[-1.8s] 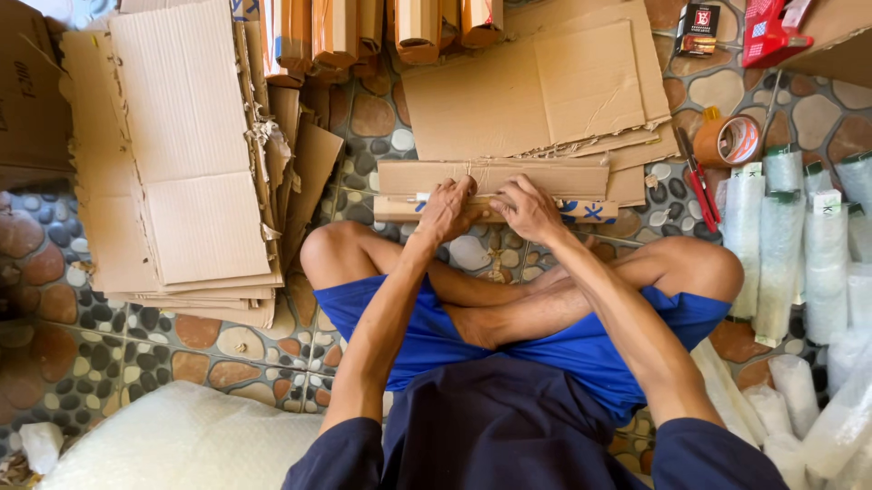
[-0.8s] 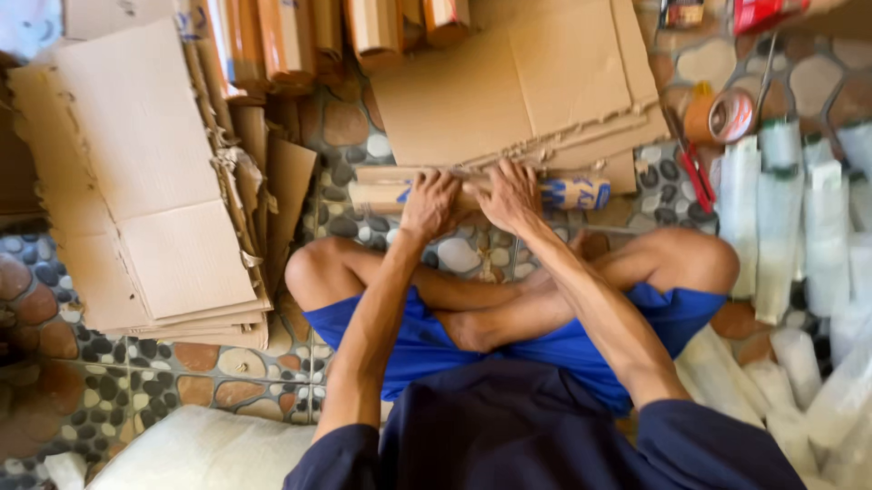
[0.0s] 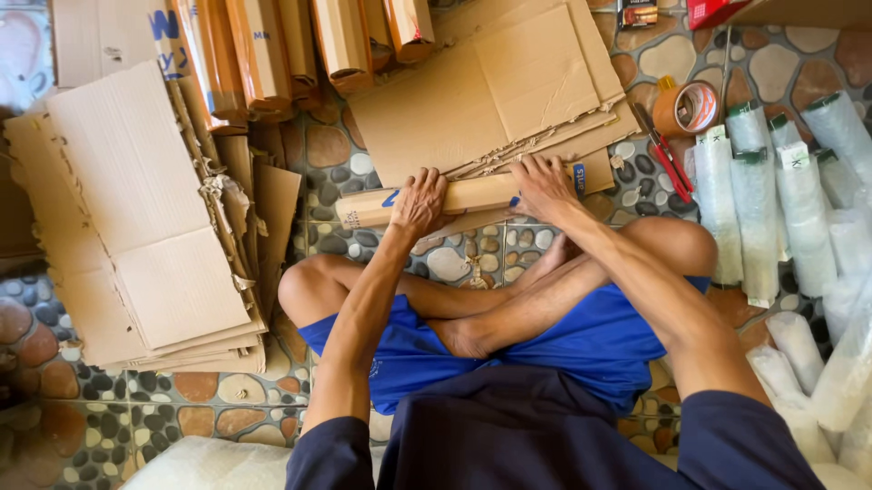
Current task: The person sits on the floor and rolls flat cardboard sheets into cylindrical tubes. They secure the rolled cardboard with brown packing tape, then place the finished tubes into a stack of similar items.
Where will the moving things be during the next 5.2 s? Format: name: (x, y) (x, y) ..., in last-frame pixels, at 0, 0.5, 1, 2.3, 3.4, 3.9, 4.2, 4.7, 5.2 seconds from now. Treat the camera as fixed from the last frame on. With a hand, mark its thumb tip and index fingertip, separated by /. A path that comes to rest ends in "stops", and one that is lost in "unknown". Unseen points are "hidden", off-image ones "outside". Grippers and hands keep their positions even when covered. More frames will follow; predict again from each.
cardboard tube with blue print: (466, 196) (472, 211) (415, 97) (454, 153) (456, 186) (456, 198) (458, 193) (459, 195) (460, 185)
brown packing tape roll: (685, 109) (685, 109) (685, 109) (687, 103) (470, 225) (466, 233) (485, 223) (485, 225) (475, 202)
left hand: (451, 224)/(441, 189) (453, 240)/(448, 197) (478, 189)/(453, 177) (449, 177)/(436, 150) (443, 201)/(440, 173) (450, 209)/(449, 183) (474, 219)/(449, 181) (470, 216)/(453, 183) (466, 214)/(445, 173)
right hand: (504, 214)/(507, 169) (521, 229)/(525, 184) (450, 259)/(476, 234) (659, 138)/(690, 101) (479, 232)/(454, 184) (488, 266)/(477, 263) (479, 205)/(475, 195) (451, 175)/(451, 161) (457, 200)/(477, 204)

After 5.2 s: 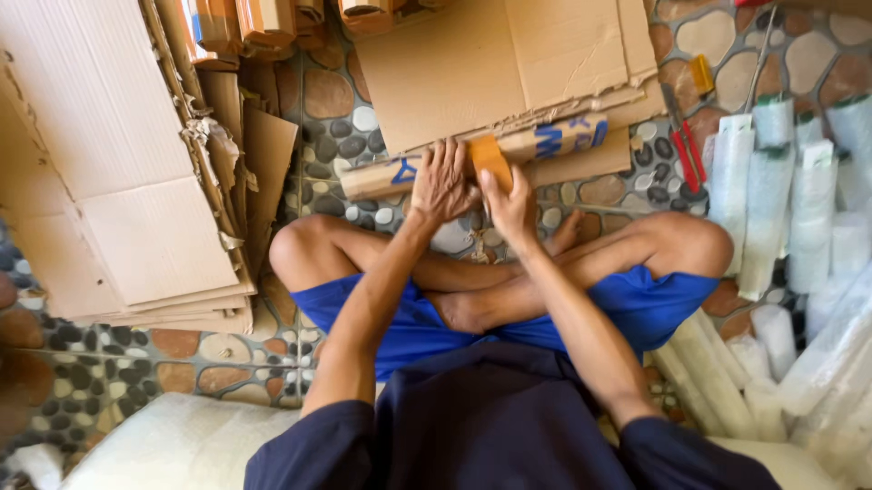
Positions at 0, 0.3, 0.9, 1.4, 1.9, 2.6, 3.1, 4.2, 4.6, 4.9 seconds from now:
cardboard tube with blue print: (474, 155) (460, 126) (501, 207) (429, 173) (428, 181) (440, 182) (448, 163) (341, 161) (356, 145) (547, 198)
brown packing tape roll: (496, 177) (524, 218) (525, 233) (453, 210) (578, 169) (601, 177) (687, 207) (500, 222) (507, 225) (742, 295)
left hand: (477, 187)/(460, 141) (458, 160)/(442, 122) (504, 194)/(499, 171) (444, 193)/(431, 167) (441, 177)/(427, 168) (535, 189)/(549, 149) (557, 188)/(559, 122) (230, 131)/(205, 131) (458, 207)/(477, 176) (580, 229)/(580, 134)
right hand: (476, 173)/(495, 178) (510, 218)/(520, 207) (511, 220)/(523, 231) (437, 235)/(442, 228) (547, 177)/(569, 174) (559, 165)/(575, 169) (639, 190)/(640, 198) (472, 216)/(499, 223) (490, 212)/(508, 221) (682, 246)/(691, 258)

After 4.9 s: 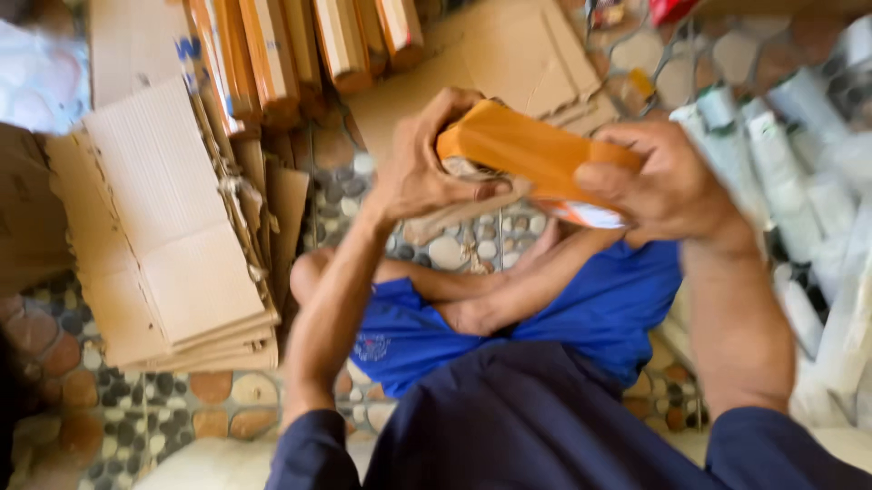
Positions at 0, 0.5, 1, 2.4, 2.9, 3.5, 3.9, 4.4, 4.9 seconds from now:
cardboard tube with blue print: (470, 163) (414, 169) (351, 196) (352, 256) (333, 256) (431, 121) (419, 177) (387, 55) (300, 7)
brown packing tape roll: (599, 184) (437, 174) (500, 220) (554, 221) (554, 221) (554, 221) (554, 221) (548, 217) (540, 213)
red utility knife: (640, 144) (640, 144) (640, 144) (627, 141) (561, 236) (505, 217) stops
left hand: (500, 182)/(482, 112) (396, 128)/(333, 88) (224, 158)/(217, 162) (480, 253)/(507, 223) (467, 259)/(489, 228) (478, 138)/(369, 29) (340, 121)/(300, 115) (369, 190)/(354, 180) (393, 175)/(384, 183)
right hand: (570, 173)/(591, 189) (420, 161)/(455, 181) (474, 228)/(508, 231) (620, 159)/(647, 127) (577, 242)/(563, 233) (457, 278)/(468, 191) (490, 270)/(505, 216) (348, 123)/(383, 88) (525, 210)/(542, 182)

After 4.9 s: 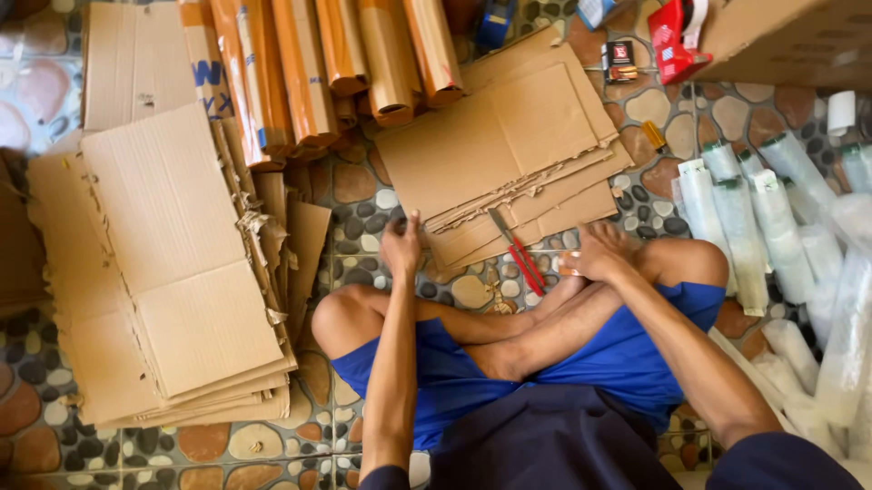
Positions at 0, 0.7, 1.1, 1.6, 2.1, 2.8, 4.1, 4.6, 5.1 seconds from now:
brown packing tape roll: (578, 263) (656, 169) stops
red utility knife: (519, 255) (517, 233) (649, 207) stops
cardboard sheet with yellow sticker: (488, 147) (467, 161) (483, 180) (488, 217) (491, 228) (489, 222) (486, 257) (492, 257) (494, 261)
left hand: (415, 213)/(402, 220) (378, 224)/(373, 221) (386, 247)/(360, 236) (445, 254)/(441, 246) (461, 260)/(470, 210) (441, 253)/(433, 243) (437, 258)/(439, 254) (436, 250)/(435, 255) (443, 249)/(440, 246)
right hand: (554, 256)/(568, 228) (539, 241)/(529, 229) (550, 223)/(561, 196) (523, 249)/(518, 247) (514, 239)/(520, 212) (527, 242)/(522, 231) (509, 255)/(497, 233) (521, 246)/(520, 244) (505, 241)/(505, 241)

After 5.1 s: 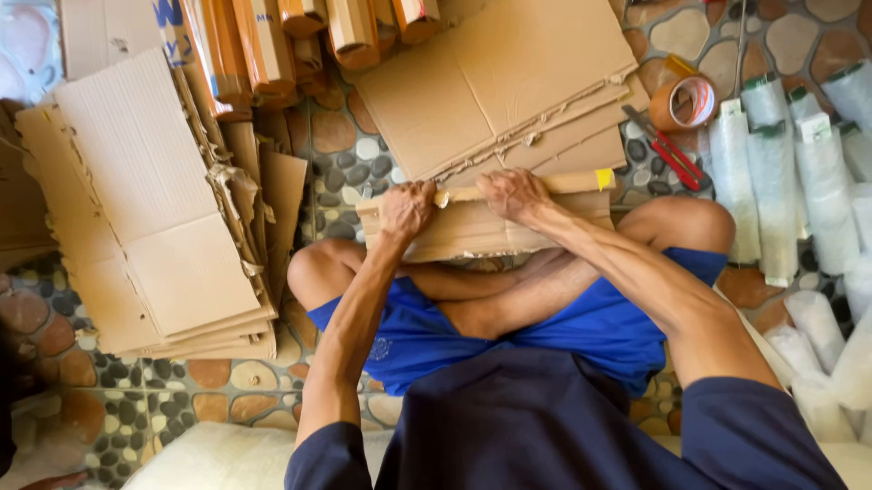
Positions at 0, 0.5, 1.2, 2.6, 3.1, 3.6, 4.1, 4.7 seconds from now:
cardboard sheet with yellow sticker: (484, 215) (480, 224) (469, 185) (469, 185) (469, 192) (464, 202) (467, 197) (465, 188)
bubble-wrapped long item: hidden hidden (723, 326) (469, 205) (466, 183) hidden hidden hidden
left hand: (428, 201)/(425, 198) (428, 204)/(426, 198) (482, 224)/(469, 193) (464, 224)/(457, 224) (458, 202)/(441, 165) (453, 199)/(443, 187) (457, 190)/(447, 181) (469, 205)/(456, 172)
right hand: (491, 194)/(492, 193) (554, 190)/(548, 176) (704, 363)/(758, 303) (471, 210)/(473, 196) (475, 208)/(479, 152) (474, 203)/(479, 187) (475, 211)/(478, 178) (474, 199)/(480, 171)

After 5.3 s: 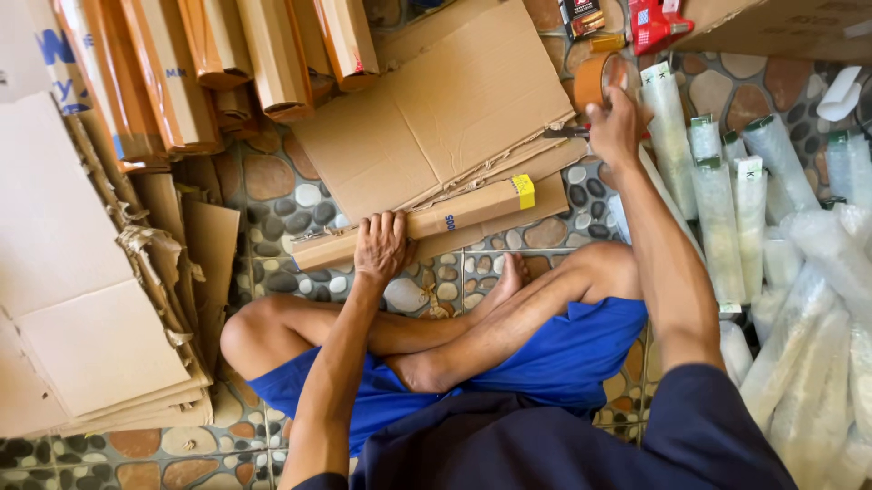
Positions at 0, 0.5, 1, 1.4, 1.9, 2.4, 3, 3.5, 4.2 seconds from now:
brown packing tape roll: (601, 83) (454, 266) (433, 275) (427, 281) (427, 280) (425, 286) (426, 286) (420, 291) (428, 278)
left hand: (412, 240)/(399, 211) (430, 252)/(395, 213) stops
right hand: (589, 108)/(597, 96) (445, 243)/(455, 236) (439, 252)/(447, 242) (438, 258)/(425, 225) (439, 256)/(428, 218) (439, 260)/(431, 225) (438, 257)/(431, 222) (439, 262)/(430, 226) (447, 256)/(431, 229)

